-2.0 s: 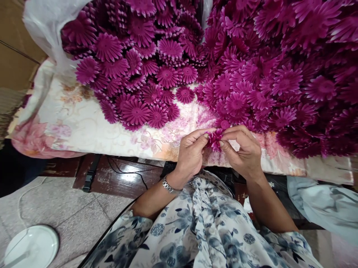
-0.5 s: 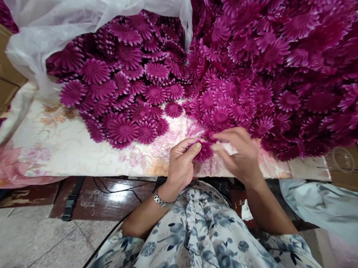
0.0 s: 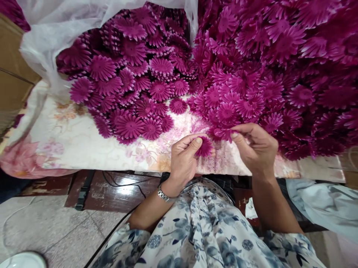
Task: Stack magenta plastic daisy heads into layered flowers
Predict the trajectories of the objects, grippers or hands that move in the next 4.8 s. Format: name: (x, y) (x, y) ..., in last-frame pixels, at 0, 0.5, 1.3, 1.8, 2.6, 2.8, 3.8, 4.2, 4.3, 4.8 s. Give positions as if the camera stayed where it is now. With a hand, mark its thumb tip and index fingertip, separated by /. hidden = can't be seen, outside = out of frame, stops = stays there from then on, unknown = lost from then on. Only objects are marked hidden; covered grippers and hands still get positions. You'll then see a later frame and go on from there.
magenta plastic daisy stack: (204, 147) (204, 143) (213, 154) (212, 152) hidden hidden hidden hidden hidden hidden
magenta plastic daisy stack: hidden hidden hidden hidden hidden hidden (155, 118) (152, 129) (156, 135) (177, 143)
magenta plastic daisy layer: hidden hidden (230, 137) (270, 92) hidden hidden hidden hidden hidden hidden
left hand: (206, 138)/(205, 136) (205, 146)/(206, 130) (208, 147)/(209, 149) (207, 144)/(207, 146) (203, 143)/(202, 142) (199, 144)/(199, 143) (154, 136)/(157, 132) (134, 125)/(158, 122) (137, 125)/(159, 120) (164, 126)/(183, 131)
right hand: (233, 131)/(231, 129) (214, 141)/(215, 131) (229, 135)/(225, 141) (264, 96)/(274, 83) (256, 95)/(259, 104) (272, 79)/(286, 66) (147, 105)/(151, 109) (166, 131)/(160, 131) (174, 145)/(168, 145) (214, 155)/(210, 155)

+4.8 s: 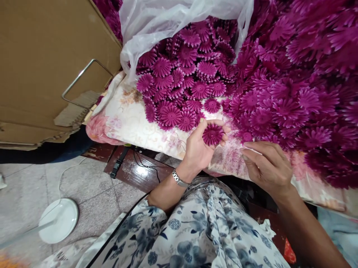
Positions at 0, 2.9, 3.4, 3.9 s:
left hand: (203, 119)/(221, 125) (226, 125)/(236, 116) (220, 121)/(231, 110) (214, 111)/(227, 99)
right hand: (244, 154)/(241, 153) (243, 114)/(252, 75) (236, 128)/(235, 87) (233, 140)/(232, 93)

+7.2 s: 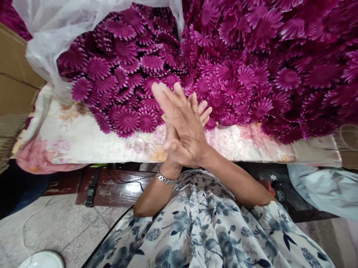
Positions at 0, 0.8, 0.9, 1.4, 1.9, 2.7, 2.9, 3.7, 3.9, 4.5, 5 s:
magenta plastic daisy stack: hidden (191, 134) (192, 135) (208, 123) (204, 129) (211, 140) (210, 136) (213, 134) stops
clear plastic cup: (348, 138) (348, 138) (348, 138) (348, 138) (348, 138) (348, 138) (348, 138) (353, 134) (354, 134) hidden hidden
left hand: (169, 111)/(200, 98) (187, 123)/(188, 104) (189, 124)/(190, 103) (197, 125)/(204, 130) (203, 129)/(203, 121) (218, 143)/(220, 130) (215, 135)/(214, 125) (214, 132)/(213, 123) (215, 131)/(213, 124) (214, 131)/(210, 123) (209, 130)/(211, 123)
right hand: (142, 147)/(149, 100) (194, 134)/(194, 122) (198, 133)/(195, 129) (213, 129)/(212, 125) (209, 145)/(206, 136) (219, 138)/(218, 141) (254, 137)/(251, 133) (318, 141)/(317, 140) (325, 142)/(320, 141) unknown

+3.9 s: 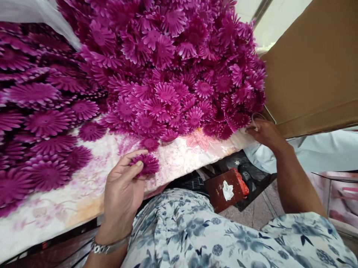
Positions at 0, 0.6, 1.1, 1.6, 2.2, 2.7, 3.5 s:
magenta plastic daisy stack: (145, 165) (143, 163) (144, 163) (135, 165) (108, 180) hidden hidden
left hand: (146, 160)/(144, 151) (143, 161)/(141, 151) (137, 161)/(140, 151) (118, 168)/(130, 157) (92, 159)/(118, 162) (57, 160)/(110, 176) (89, 163)/(100, 131)

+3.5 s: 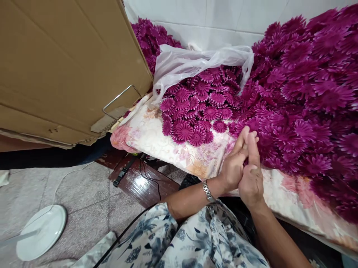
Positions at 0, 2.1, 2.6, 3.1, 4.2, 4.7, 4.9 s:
magenta plastic daisy stack: hidden (241, 163) (233, 157) (248, 161) (244, 162) (254, 158) (245, 158)
right hand: (253, 165)/(253, 132) (254, 152)/(234, 127) (245, 159)/(247, 142) (253, 161)/(249, 158) (248, 171)/(246, 163) (259, 169)/(256, 159) (245, 173)/(244, 163)

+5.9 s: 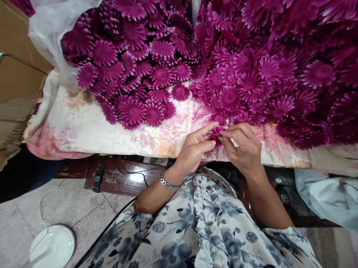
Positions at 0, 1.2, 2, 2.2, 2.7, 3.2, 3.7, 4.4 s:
magenta plastic daisy stack: (218, 134) (220, 135) (222, 138) (219, 139) (221, 138) (222, 142) (220, 140) (219, 141)
left hand: (220, 143)/(223, 124) (220, 137)/(221, 123) (222, 136)/(223, 126) (224, 138)/(225, 128) (221, 136)/(221, 125) (221, 140)/(223, 128) stops
right hand: (222, 136)/(219, 136) (242, 129)/(248, 119) (242, 133)/(247, 124) (219, 140)/(220, 139) (247, 131)/(254, 120) (238, 133)/(239, 134) (220, 141)/(221, 141) (219, 141)/(220, 143)

